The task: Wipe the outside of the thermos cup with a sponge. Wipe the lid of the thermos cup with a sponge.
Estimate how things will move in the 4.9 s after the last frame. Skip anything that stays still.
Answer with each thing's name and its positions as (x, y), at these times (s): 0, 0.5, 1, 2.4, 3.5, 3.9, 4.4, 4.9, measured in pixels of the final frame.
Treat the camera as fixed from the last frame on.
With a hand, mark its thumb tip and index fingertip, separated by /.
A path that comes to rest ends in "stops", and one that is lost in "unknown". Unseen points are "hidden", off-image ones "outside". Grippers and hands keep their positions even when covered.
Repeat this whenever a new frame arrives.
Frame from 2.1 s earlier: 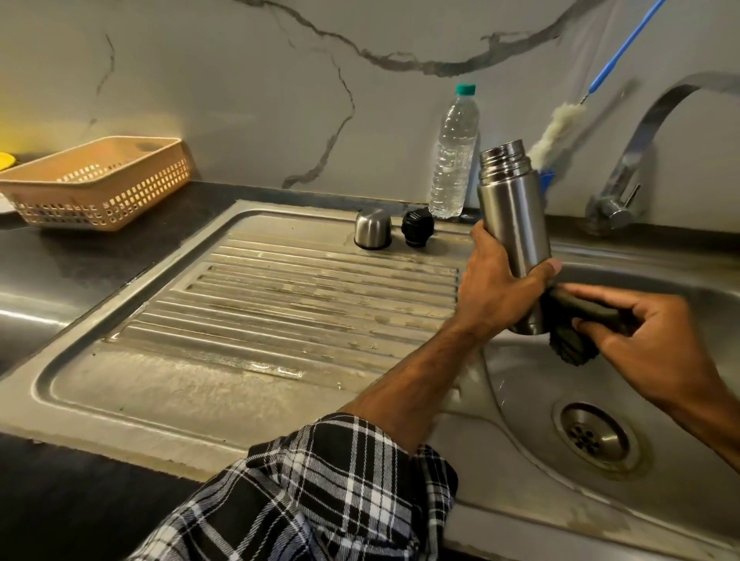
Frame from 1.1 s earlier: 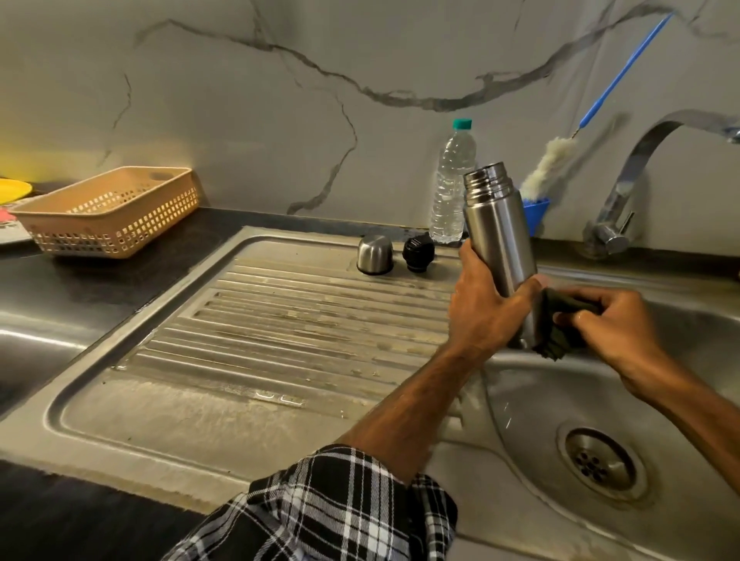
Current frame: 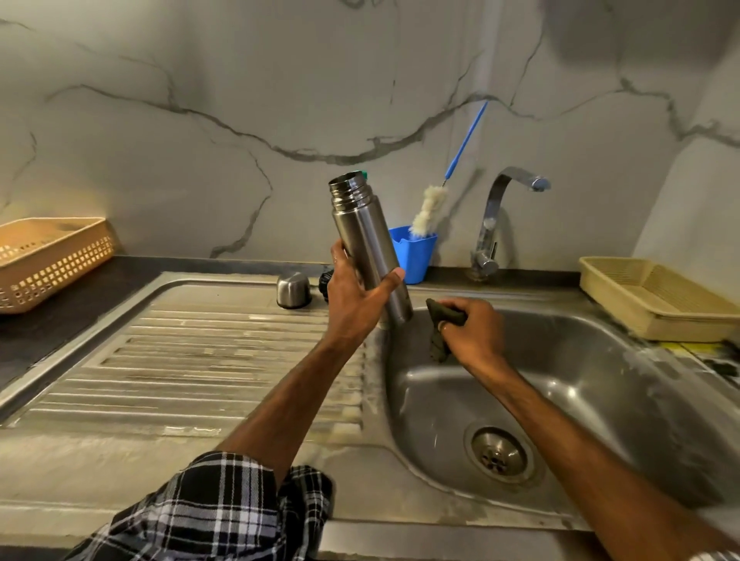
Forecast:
stainless steel thermos bottle: (370, 246) (361, 242) (350, 231) (372, 243) stops
dark green scouring sponge: (442, 324) (431, 325) (431, 320) (428, 329) (451, 327) (484, 317) (476, 322) (471, 316)
black thermos stopper: (326, 285) (326, 285) hidden hidden (401, 313) (461, 325) (452, 320) (445, 320)
left hand: (403, 271)/(361, 241) (394, 268)/(346, 232) (376, 254)/(331, 218) (390, 271)/(360, 234) (418, 339)/(413, 302) (476, 340)/(447, 309) (451, 324)/(440, 313) (440, 318)/(437, 309)
right hand: (444, 328)/(435, 302) (430, 328)/(421, 312) (433, 323)/(434, 300) (420, 326)/(424, 304) (458, 323)/(456, 303) (474, 317)/(476, 301) (475, 319)/(475, 294) (474, 320)/(458, 285)

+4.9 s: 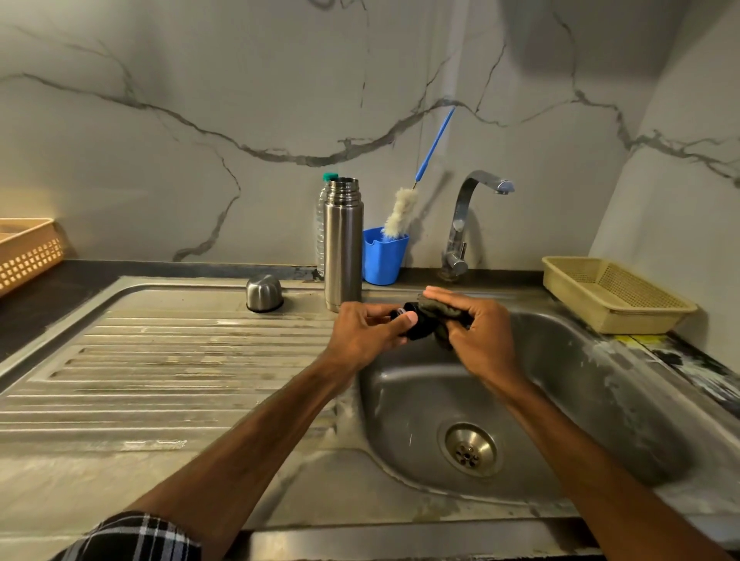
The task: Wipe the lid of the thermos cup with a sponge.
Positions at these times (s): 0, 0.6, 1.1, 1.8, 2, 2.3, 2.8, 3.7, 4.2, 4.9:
dark green scouring sponge: (443, 316) (443, 323) (434, 331) (432, 333) (437, 332) (440, 327) (436, 323) (427, 323) (425, 319) (439, 337)
black thermos stopper: (417, 320) (421, 333) (409, 333) (413, 305) (415, 312) (414, 312) (405, 322) (408, 305) (398, 316) (419, 334)
left hand: (413, 319)/(410, 309) (416, 330)/(421, 314) (404, 326)/(410, 316) (409, 306)/(402, 284) (419, 320)/(407, 289) (423, 323)/(413, 292) (423, 324)/(423, 313) (402, 302)/(402, 292) (409, 310)/(411, 298) (414, 324)/(419, 313)
right hand: (446, 320)/(430, 286) (445, 323)/(425, 299) (437, 329)/(414, 312) (444, 319)/(437, 309) (445, 325)/(439, 311) (442, 318)/(447, 299) (442, 322)/(422, 296) (429, 315)/(431, 291) (423, 311)/(416, 287) (436, 310)/(421, 301)

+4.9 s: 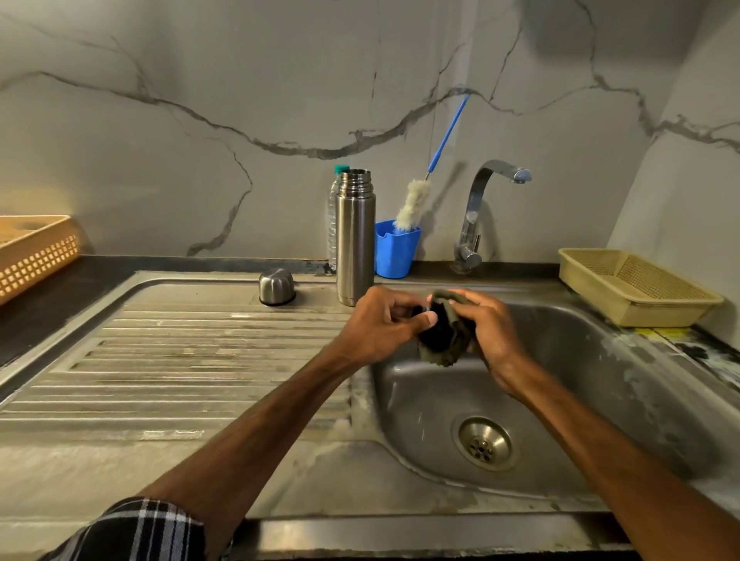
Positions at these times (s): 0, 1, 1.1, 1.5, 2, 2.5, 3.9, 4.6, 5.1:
dark green scouring sponge: (453, 330) (456, 327) (454, 327) (423, 315) (407, 325) (399, 327) (439, 328) (464, 332) (459, 312)
black thermos stopper: (434, 326) (430, 319) (437, 318) (385, 294) (327, 281) (320, 285) stops
steel thermos cup lid: (276, 287) (276, 287) (276, 287) (276, 287) (276, 287) (276, 287) (410, 309) (458, 302) (424, 307)
left hand: (428, 317)/(433, 306) (433, 318)/(437, 306) (438, 319)/(442, 302) (389, 298)/(381, 276) (332, 268)/(327, 262) (327, 277)/(319, 272) (417, 340)/(403, 291) (445, 309)/(450, 304) (409, 304)/(419, 301)
right hand: (450, 303)/(435, 294) (453, 304)/(446, 291) (457, 307)/(448, 297) (429, 294)/(433, 282) (416, 303)/(418, 291) (409, 305)/(408, 294) (440, 303)/(434, 288) (475, 312)/(471, 290) (454, 310)/(450, 280)

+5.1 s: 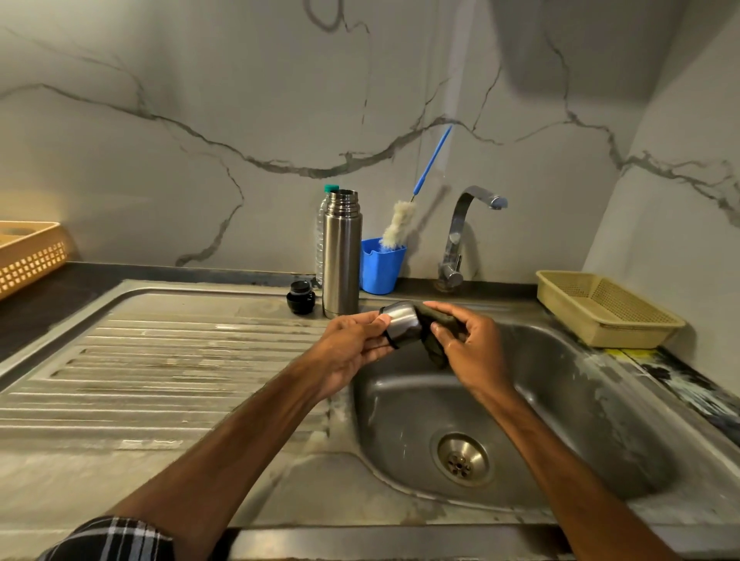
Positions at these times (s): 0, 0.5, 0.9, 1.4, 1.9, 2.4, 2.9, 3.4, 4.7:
dark green scouring sponge: (437, 330) (437, 336) (433, 332) (436, 334) (434, 343) (419, 335) (434, 342) (420, 339) (406, 345)
steel thermos cup lid: (401, 324) (402, 324) (397, 321) (403, 328) (405, 331) (394, 330) (412, 354) (399, 351) (397, 307)
left hand: (390, 321)/(399, 318) (391, 318)/(399, 317) (386, 317)/(394, 315) (391, 323)/(396, 320) (391, 325)/(400, 322) (390, 325)/(392, 340) (405, 341)/(408, 355) (391, 335)/(403, 344) (378, 303)/(385, 301)
right hand: (433, 327)/(430, 299) (430, 333)/(429, 300) (430, 336)/(428, 301) (434, 330)/(433, 301) (432, 337)/(430, 310) (426, 338)/(408, 310) (437, 341)/(413, 319) (429, 344)/(400, 334) (423, 335)/(420, 314)

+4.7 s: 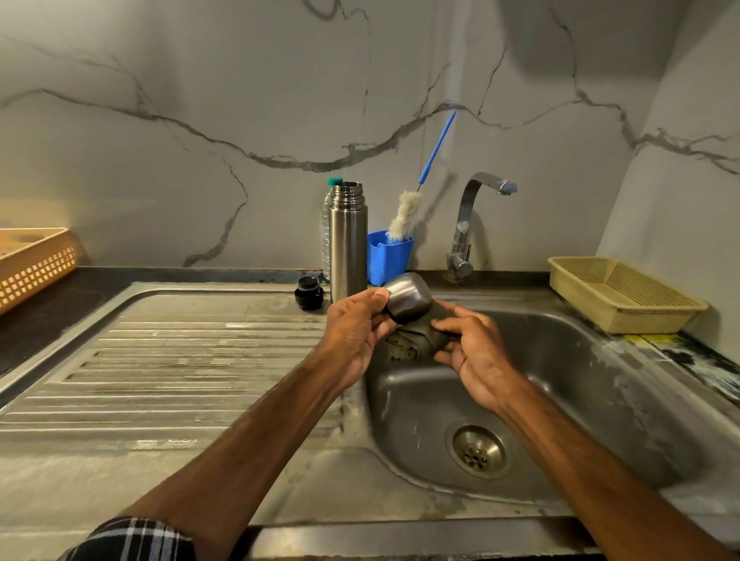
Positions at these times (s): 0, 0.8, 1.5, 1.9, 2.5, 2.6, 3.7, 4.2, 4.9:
dark green scouring sponge: (417, 337) (430, 354) (448, 341) (421, 335) (420, 333) (436, 326) (436, 334) (447, 357) (423, 345)
steel thermos cup lid: (407, 297) (428, 316) (425, 316) (401, 320) (403, 331) (419, 336) (416, 346) (426, 333) (392, 315)
left hand: (387, 295)/(394, 293) (414, 313)/(412, 312) (434, 322)/(431, 317) (399, 318)/(411, 328) (392, 315)/(405, 321) (398, 320)/(410, 330) (404, 327)/(410, 344) (404, 319)/(421, 325) (378, 303)/(382, 308)
right hand: (434, 326)/(430, 305) (447, 343)/(429, 324) (451, 336)/(443, 312) (419, 338)/(412, 302) (434, 346)/(408, 307) (445, 338)/(422, 302) (442, 332)/(418, 312) (458, 335)/(437, 312) (438, 337)/(435, 329)

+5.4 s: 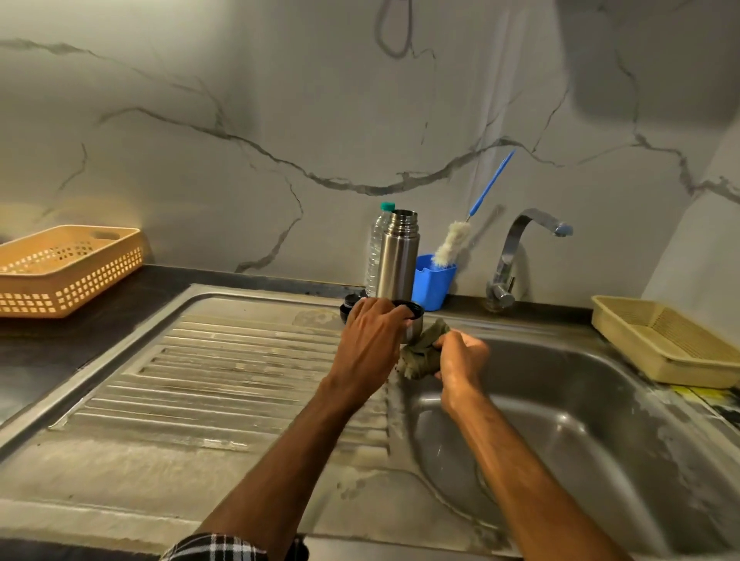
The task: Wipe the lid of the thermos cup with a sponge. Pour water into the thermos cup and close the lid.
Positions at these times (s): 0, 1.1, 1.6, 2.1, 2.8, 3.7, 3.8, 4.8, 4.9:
stainless steel thermos bottle: (398, 268) (398, 268) (398, 268) (398, 268) (398, 268) (398, 268) (398, 268) (356, 282) (330, 287)
dark green scouring sponge: (423, 352) (428, 359) (426, 360) (488, 352) (666, 320) (671, 344) stops
steel thermos cup lid: (408, 319) (324, 306) stops
left hand: (404, 322)/(410, 309) (314, 306)/(317, 312) (306, 315)/(316, 287) (438, 313)/(439, 314) (532, 341)/(532, 333) (422, 320)/(427, 316) (391, 322)/(397, 317) (275, 303)/(278, 306) (261, 307)/(264, 310)
right hand: (440, 343)/(429, 337) (445, 353)/(442, 351) (445, 353)/(442, 350) (498, 351)/(502, 335) (673, 326)/(670, 321) (551, 316)/(535, 311) (482, 322)/(476, 317) (334, 293)/(362, 273) (307, 298)/(335, 276)

